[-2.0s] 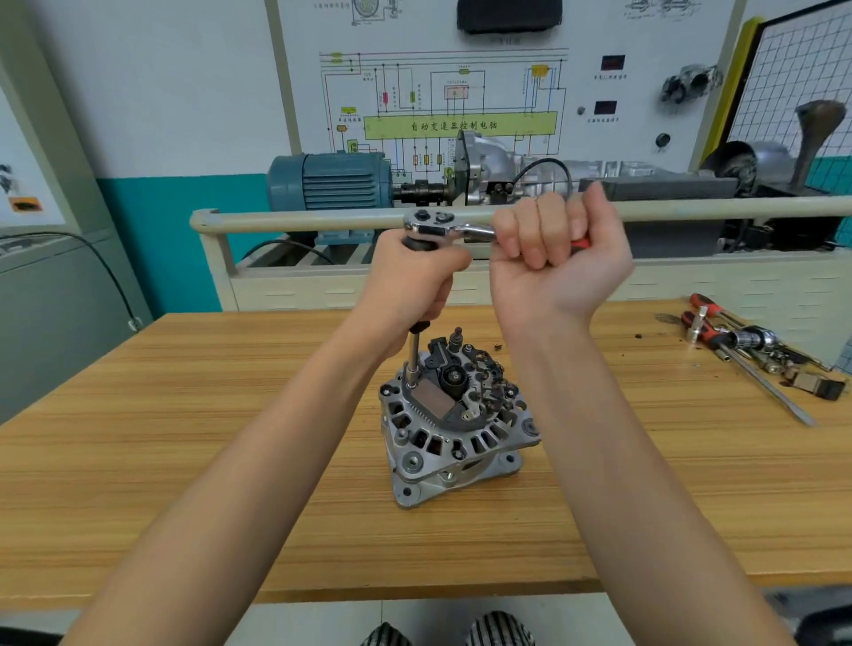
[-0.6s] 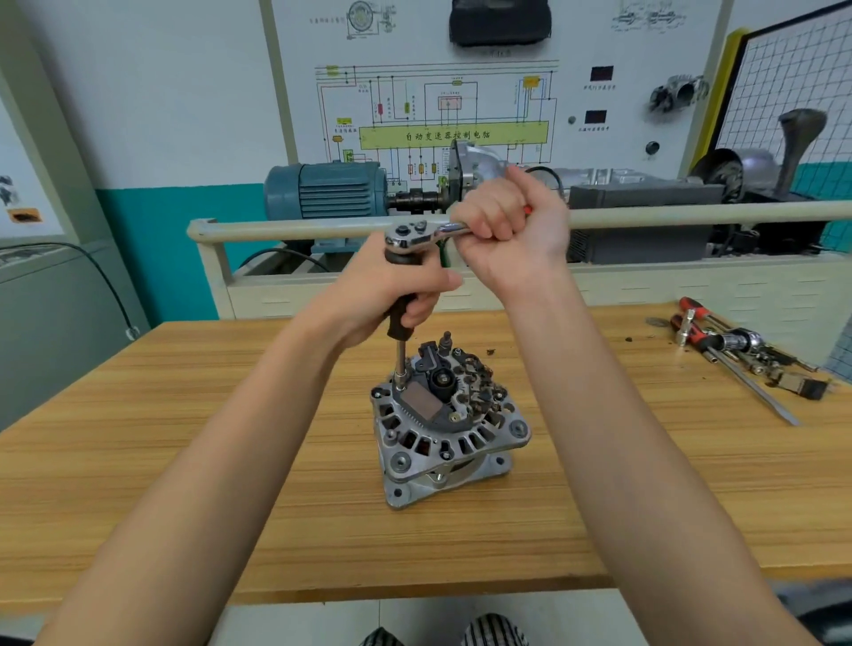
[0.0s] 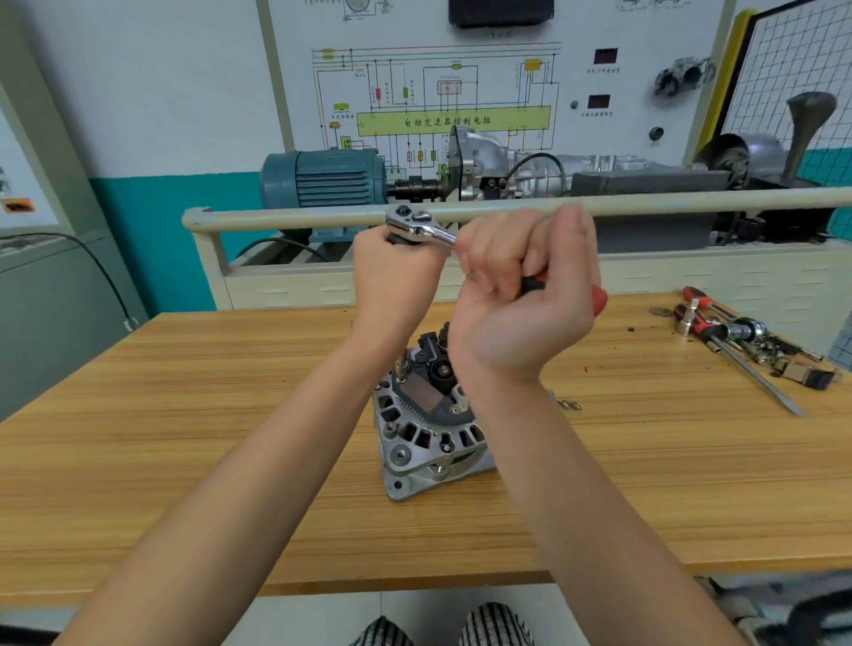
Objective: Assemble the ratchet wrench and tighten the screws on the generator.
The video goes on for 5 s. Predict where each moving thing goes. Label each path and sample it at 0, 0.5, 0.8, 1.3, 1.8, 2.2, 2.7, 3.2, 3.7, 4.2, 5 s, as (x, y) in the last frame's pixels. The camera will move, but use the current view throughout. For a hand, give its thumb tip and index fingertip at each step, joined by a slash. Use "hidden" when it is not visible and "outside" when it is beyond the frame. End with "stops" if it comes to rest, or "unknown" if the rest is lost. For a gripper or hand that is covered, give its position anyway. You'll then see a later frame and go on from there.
ratchet wrench with red handle and black extension: (415, 228) (422, 225) (408, 228) (428, 232) (416, 226) (440, 226) (428, 222) (424, 229) (371, 180) (310, 275) (339, 306)
left hand: (439, 255)/(418, 257) (467, 262)/(425, 269) (422, 254)/(408, 259) (476, 290)/(422, 295) (434, 245)/(416, 261) (482, 293)/(441, 299) (452, 254)/(432, 264) (465, 271)/(438, 284) (413, 213)/(387, 231) (342, 297)/(326, 303) (367, 326)/(349, 331)
right hand: (544, 205)/(535, 257) (513, 163)/(539, 203) (527, 209)/(520, 259) (465, 158)/(505, 186) (541, 207)/(524, 271) unknown

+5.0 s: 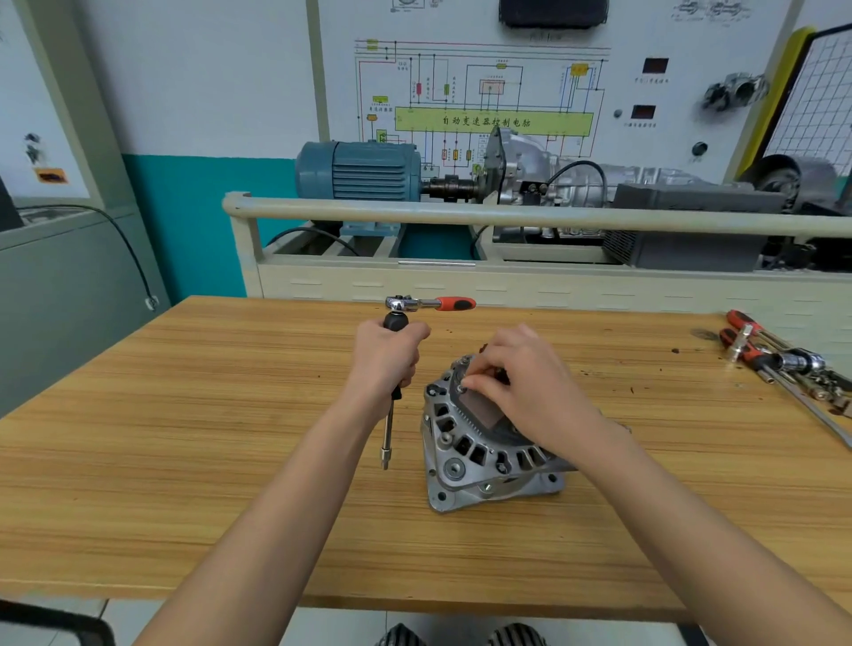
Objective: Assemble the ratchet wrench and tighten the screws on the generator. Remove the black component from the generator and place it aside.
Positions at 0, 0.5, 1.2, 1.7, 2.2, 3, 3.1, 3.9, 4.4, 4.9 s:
ratchet wrench with red handle and black extension: (401, 308) (421, 326) (424, 328) (425, 328) (426, 329) (429, 333) (429, 330) (622, 253) (648, 287) (507, 230)
small metal screw: (462, 389) (460, 390) (461, 391) (454, 390) (456, 390) (464, 382) (465, 379) (665, 389) (634, 421) hidden
left hand: (427, 330)/(411, 335) (445, 351)/(425, 355) (452, 354)/(432, 360) (447, 359)/(427, 362) (451, 362)/(434, 365) (459, 364)/(445, 376) (456, 359)/(444, 372) (641, 223)/(652, 245) (672, 279)/(671, 286) (526, 223)/(536, 241)
right hand: (456, 373)/(461, 367) (454, 377)/(450, 376) (456, 379)/(456, 383) (455, 368)/(457, 370) (451, 379)/(451, 375) (462, 372)/(457, 370) (463, 371)/(459, 370) (656, 388)/(655, 389) (632, 423)/(631, 420) (548, 340)/(538, 337)

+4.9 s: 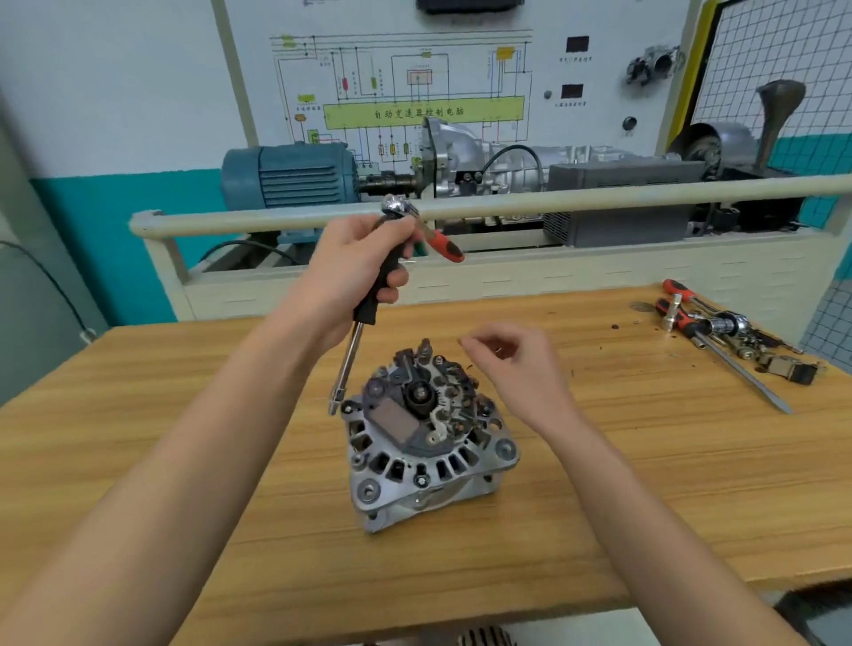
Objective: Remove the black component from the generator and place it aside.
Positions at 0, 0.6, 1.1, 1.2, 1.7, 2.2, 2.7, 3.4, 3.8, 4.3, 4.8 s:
ratchet wrench with red handle and black extension: (393, 233) (343, 357) (339, 360) (338, 357) (359, 372) (377, 378) (366, 376) (366, 374) (366, 379) (363, 313) (574, 214)
black regulator component: (402, 409) (402, 409) (402, 409) (402, 409) (404, 401) (409, 403) (405, 397) (403, 397) (404, 398) (400, 334) (600, 286)
left hand: (413, 223)/(423, 242) (392, 374)/(366, 386) (390, 405)/(373, 380) (385, 404)/(371, 380) (432, 447)/(396, 388) (446, 459)/(383, 390) (427, 449)/(384, 371) (417, 453)/(380, 368) (417, 457)/(379, 356) (418, 390)/(389, 281) (604, 173)/(599, 210)
right hand: (462, 340)/(454, 337) (431, 353)/(413, 337) (470, 351)/(450, 343) (467, 355)/(450, 345) (443, 463)/(436, 351) (440, 459)/(439, 350) (443, 453)/(443, 355) (429, 461)/(442, 355) (429, 462)/(443, 344) (405, 298)/(419, 271) (619, 255)/(615, 255)

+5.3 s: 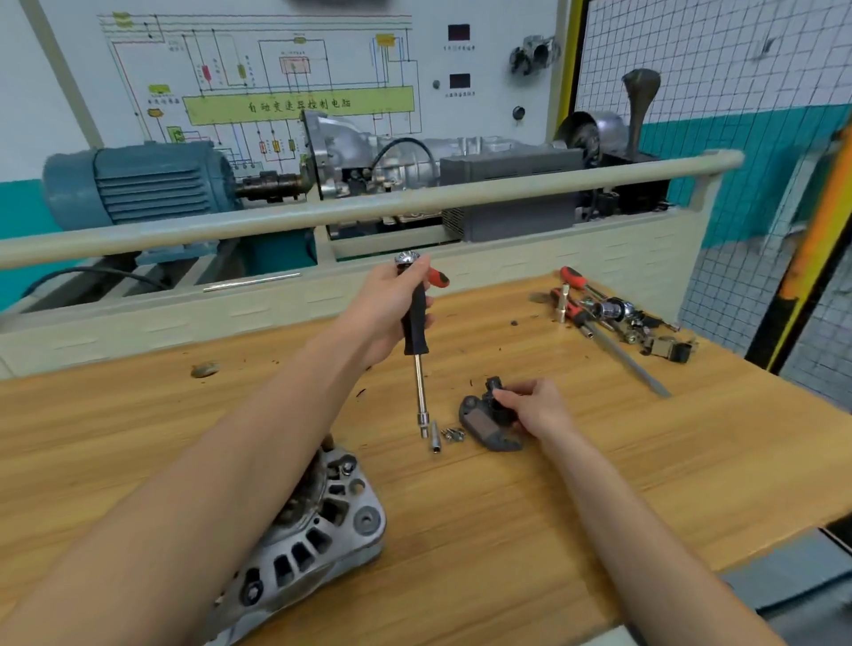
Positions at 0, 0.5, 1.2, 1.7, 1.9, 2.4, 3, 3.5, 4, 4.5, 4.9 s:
ratchet wrench with red handle and black extension: (413, 290) (371, 244) (85, 217) (80, 234) (39, 234) outside outside outside outside outside outside
silver generator (alternator): (309, 533) (309, 533) (281, 509) (233, 540) (233, 539) (202, 538) (201, 532) (195, 535) (194, 539) (185, 536) (157, 558)
black regulator component: (487, 418) (472, 434) stops
left hand: (427, 258)/(437, 279) (389, 214)/(409, 238) (161, 186)/(137, 246) (149, 195)/(142, 254) (121, 199)/(111, 258) (45, 204)/(8, 284) (4, 200)/outside (33, 195)/(17, 245) (123, 236)/(34, 275) (103, 245)/(37, 267) (99, 239)/(31, 263)
right hand: (491, 388)/(499, 389) (433, 303)/(422, 303) (301, 541)/(270, 410) (174, 600)/(283, 419) (215, 596)/(291, 403) (153, 619)/(280, 422) (196, 575)/(281, 435) (198, 574)/(279, 434) (200, 594)/(282, 445) (191, 584)/(280, 457) (116, 482)/(266, 336)

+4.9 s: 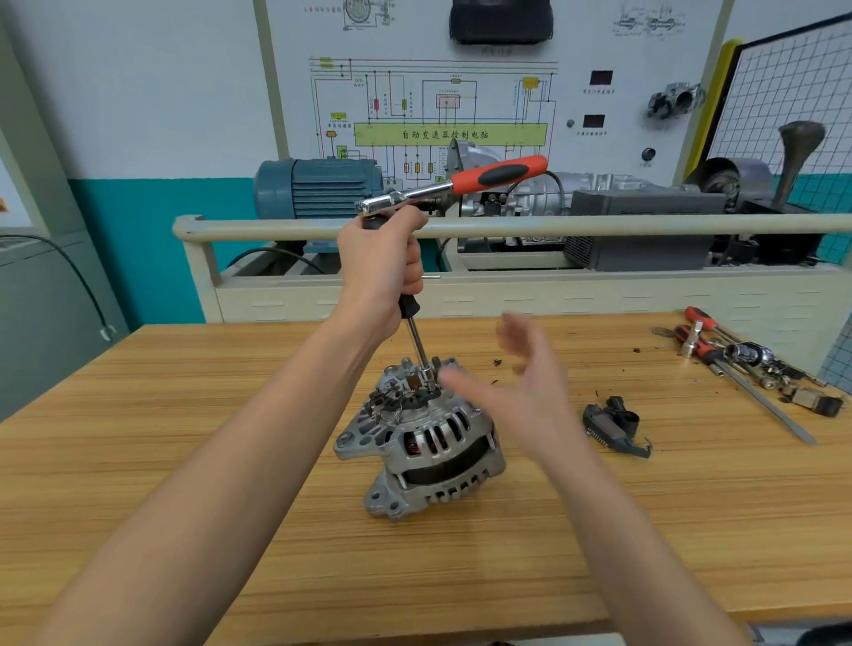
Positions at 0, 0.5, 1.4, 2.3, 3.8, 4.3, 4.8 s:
ratchet wrench with red handle and black extension: (379, 209) (377, 210) (390, 205) (380, 213) (492, 252) (495, 249) (531, 257)
silver generator (alternator): (423, 440) (423, 440) (423, 440) (424, 438) (446, 468) (460, 470) (460, 470)
left hand: (422, 224)/(401, 233) (417, 220)/(400, 226) (436, 244)/(396, 263) (455, 347)/(454, 376) (429, 368)/(411, 390) (479, 345)/(506, 286) (549, 275)/(545, 304)
right hand: (433, 374)/(492, 307) (506, 91)/(515, 161) (534, 110)/(531, 162) (520, 110)/(521, 176) (684, 147)/(712, 218) (678, 149)/(709, 218) (771, 187)/(798, 297)

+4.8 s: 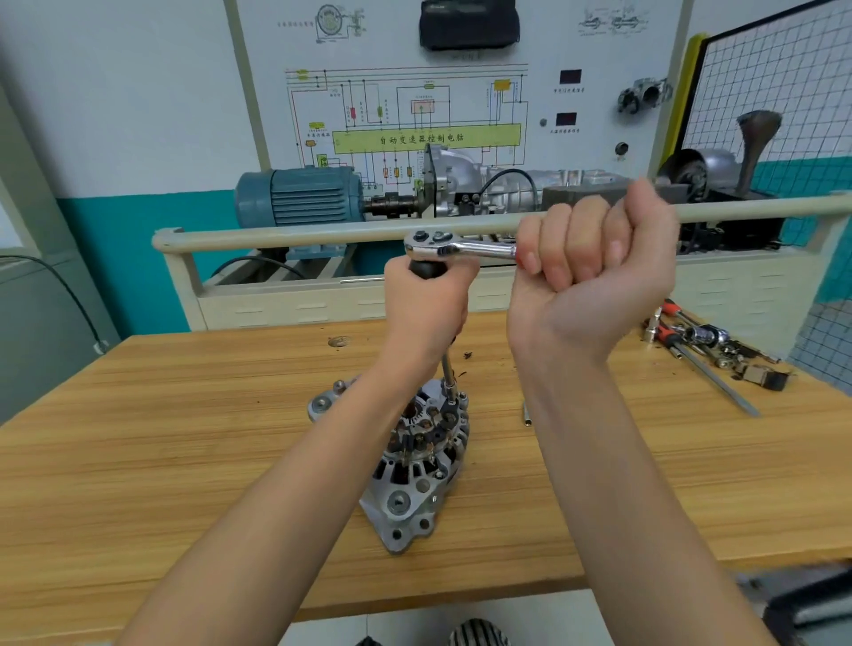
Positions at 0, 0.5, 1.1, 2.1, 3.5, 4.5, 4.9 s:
ratchet wrench with red handle and black extension: (431, 249) (461, 253) (477, 247) (426, 243) (464, 289) (431, 286) (425, 305)
silver generator (alternator): (415, 453) (415, 453) (415, 453) (397, 453) (415, 442) (403, 464) (403, 464)
left hand: (470, 266)/(453, 291) (496, 278)/(480, 303) (532, 271)/(499, 295) (471, 411)/(446, 390) (442, 478)/(458, 379) (483, 318)/(444, 345) (474, 325)/(450, 357)
right hand: (610, 180)/(612, 270) (651, 212)/(652, 293) (651, 196)/(662, 265) (588, 163)/(588, 221) (620, 216)/(628, 279) (591, 209)/(602, 273) (627, 269)/(620, 362)

